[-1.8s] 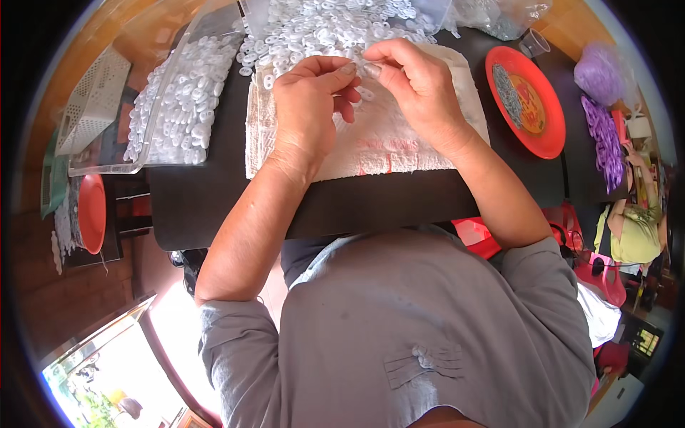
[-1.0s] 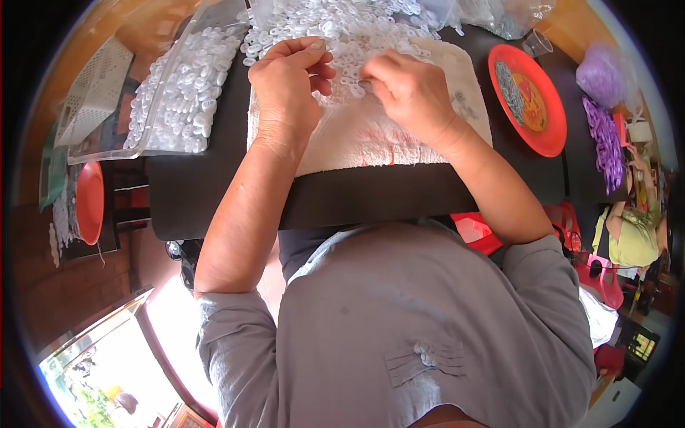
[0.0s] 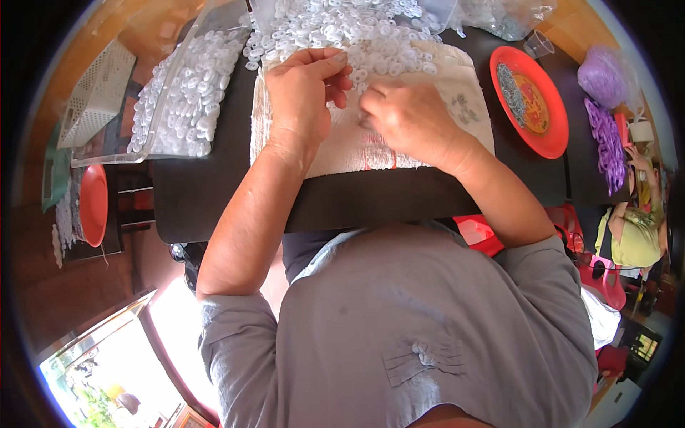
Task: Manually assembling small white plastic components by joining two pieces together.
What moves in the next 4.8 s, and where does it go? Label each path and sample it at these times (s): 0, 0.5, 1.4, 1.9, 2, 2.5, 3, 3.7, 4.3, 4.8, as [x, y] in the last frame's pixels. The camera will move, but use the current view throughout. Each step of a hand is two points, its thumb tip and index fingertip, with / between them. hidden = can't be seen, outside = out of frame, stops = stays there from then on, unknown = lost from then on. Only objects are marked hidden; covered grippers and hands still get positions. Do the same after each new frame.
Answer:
small white plastic piece: [365, 122] [400, 59] [382, 69] [398, 57] [396, 56] [393, 68] [393, 60] [413, 72] [407, 64] [412, 58]
left hand: [339, 57]/[341, 56] [361, 64]/[361, 64] [367, 72]/[368, 73] [364, 69]/[366, 71] [364, 68]/[366, 70] [357, 71]/[361, 72] [373, 70]/[373, 70] [394, 91]/[395, 68] [388, 79]/[387, 63] [382, 76]/[380, 79]
right hand: [370, 114]/[377, 111] [402, 61]/[395, 63] [387, 72]/[382, 71] [401, 59]/[391, 50] [399, 62]/[389, 49] [379, 74]/[373, 63] [396, 62]/[386, 64] [409, 65]/[407, 79] [408, 67]/[405, 79] [411, 59]/[408, 67]

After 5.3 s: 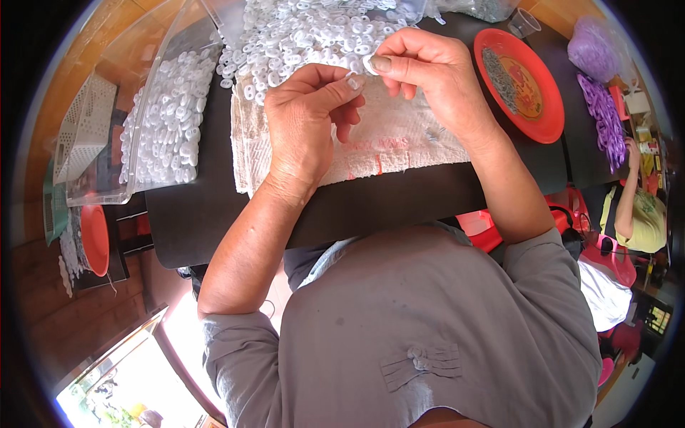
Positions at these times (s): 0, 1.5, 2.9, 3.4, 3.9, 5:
small white plastic piece: hidden [370, 68] [373, 88] [369, 92] stops
left hand: [355, 79]/[352, 82] [354, 75]/[355, 81] [380, 104]/[370, 70] [388, 108]/[370, 80] [383, 106]/[361, 71] [385, 105]/[375, 86]

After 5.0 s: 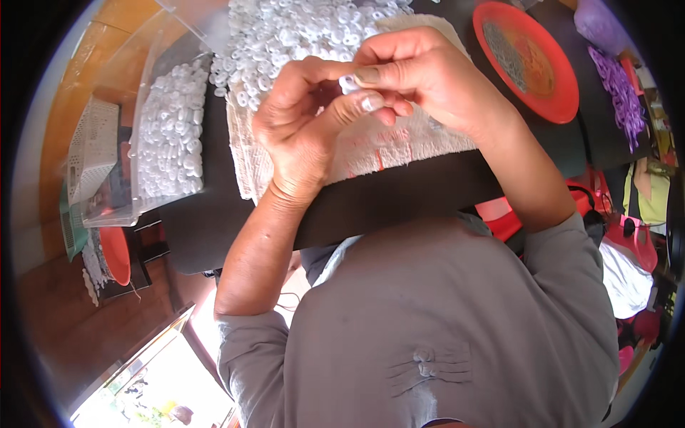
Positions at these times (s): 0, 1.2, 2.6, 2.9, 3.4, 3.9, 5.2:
small white plastic piece: [349, 83] [330, 87] hidden hidden hidden hidden hidden
thin metal pin: hidden hidden [383, 82] [376, 59] [368, 65] [371, 68] [378, 74]
left hand: [370, 97]/[356, 79] [321, 91]/[320, 81] [369, 81]/[377, 88] [364, 75]/[372, 79] [361, 71]/[367, 74] [360, 72]/[365, 73] [372, 84]/[365, 78]
right hand: [360, 72]/[352, 87] [411, 53]/[417, 42] [398, 81]/[405, 75] [395, 57]/[392, 52] [384, 66]/[388, 67] [387, 65]/[386, 61] [388, 65]/[393, 80]

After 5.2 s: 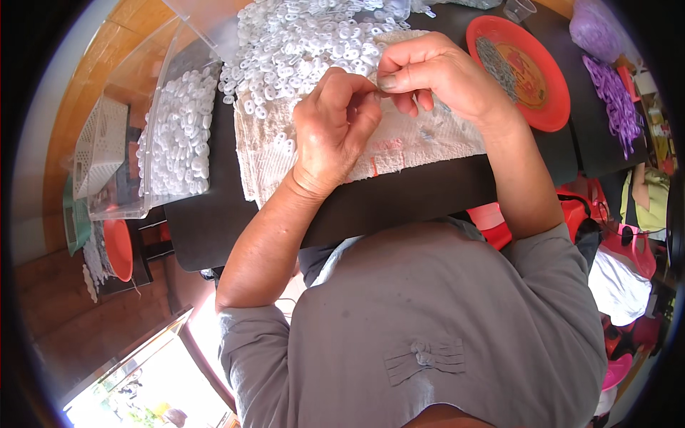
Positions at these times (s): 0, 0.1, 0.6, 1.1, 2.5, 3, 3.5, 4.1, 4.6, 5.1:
thin metal pin: [378, 89] [375, 88] [372, 88] [374, 90] [354, 71] hidden hidden hidden hidden hidden
left hand: [373, 97]/[366, 92] [369, 95]/[364, 93] [360, 90]/[367, 93] [363, 93]/[373, 99] [341, 70]/[350, 81] [296, 94]/[295, 90] [325, 118]/[321, 110] [336, 127]/[332, 118] [351, 77]/[349, 74] [342, 78]/[343, 77]
right hand: [387, 81]/[391, 94] [385, 84]/[388, 96] [389, 86]/[387, 82] [392, 89]/[394, 83] [367, 74]/[365, 69] [377, 60]/[378, 61] [367, 77]/[369, 74] [365, 79]/[364, 79] [361, 71]/[358, 70] [370, 68]/[369, 65]

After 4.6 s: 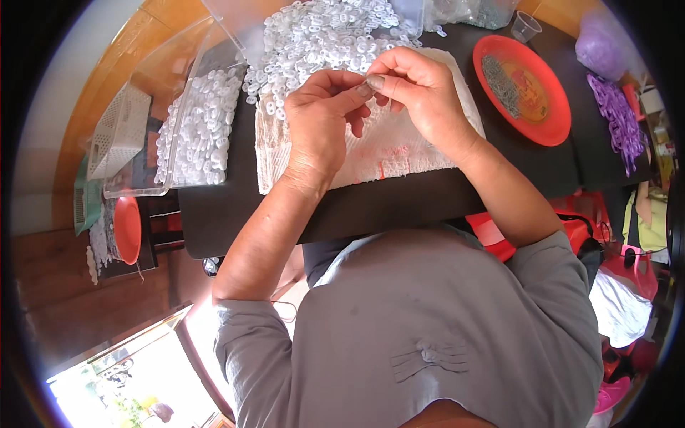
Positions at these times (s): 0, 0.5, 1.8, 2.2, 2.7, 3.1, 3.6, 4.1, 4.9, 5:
left hand: [365, 86]/[363, 83] [356, 87]/[357, 86] [361, 88]/[361, 91] [360, 92]/[360, 96] [358, 86]/[359, 90] [353, 85]/[357, 79] [357, 92]/[367, 91] [359, 89]/[366, 87] [357, 95]/[359, 97] [356, 95]/[358, 97]

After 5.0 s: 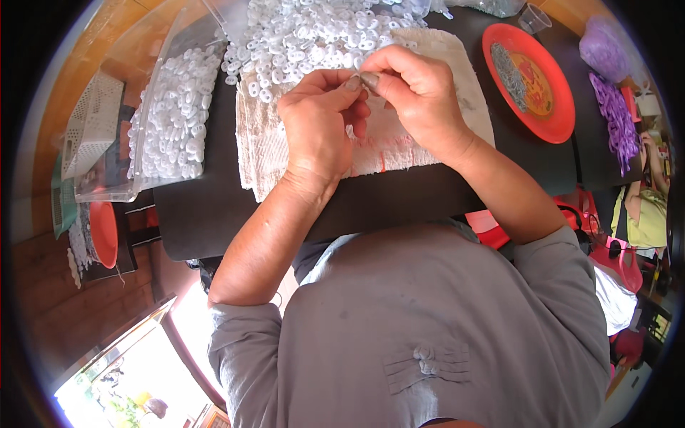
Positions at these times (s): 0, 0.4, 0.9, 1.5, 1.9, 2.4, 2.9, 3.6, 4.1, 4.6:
small white plastic piece: hidden hidden hidden [348, 92] [348, 92] [361, 93] [374, 95] [373, 64] [371, 62] [367, 67]
left hand: [353, 78]/[355, 80] [352, 75]/[353, 76] [355, 78]/[357, 80] [280, 48]/[286, 49] [300, 49]/[303, 50] [306, 49]/[309, 51] [326, 55]/[332, 54] [353, 62]/[354, 63] [348, 64]/[350, 66] [352, 69]/[357, 69]
right hand: [373, 74]/[367, 73] [381, 62]/[375, 59] [375, 72]/[376, 75] [377, 59]/[372, 53] [371, 76]/[367, 73] [368, 85]/[369, 80] [379, 85]/[382, 80] [382, 58]/[378, 55] [381, 56]/[375, 54] [374, 62]/[370, 60]

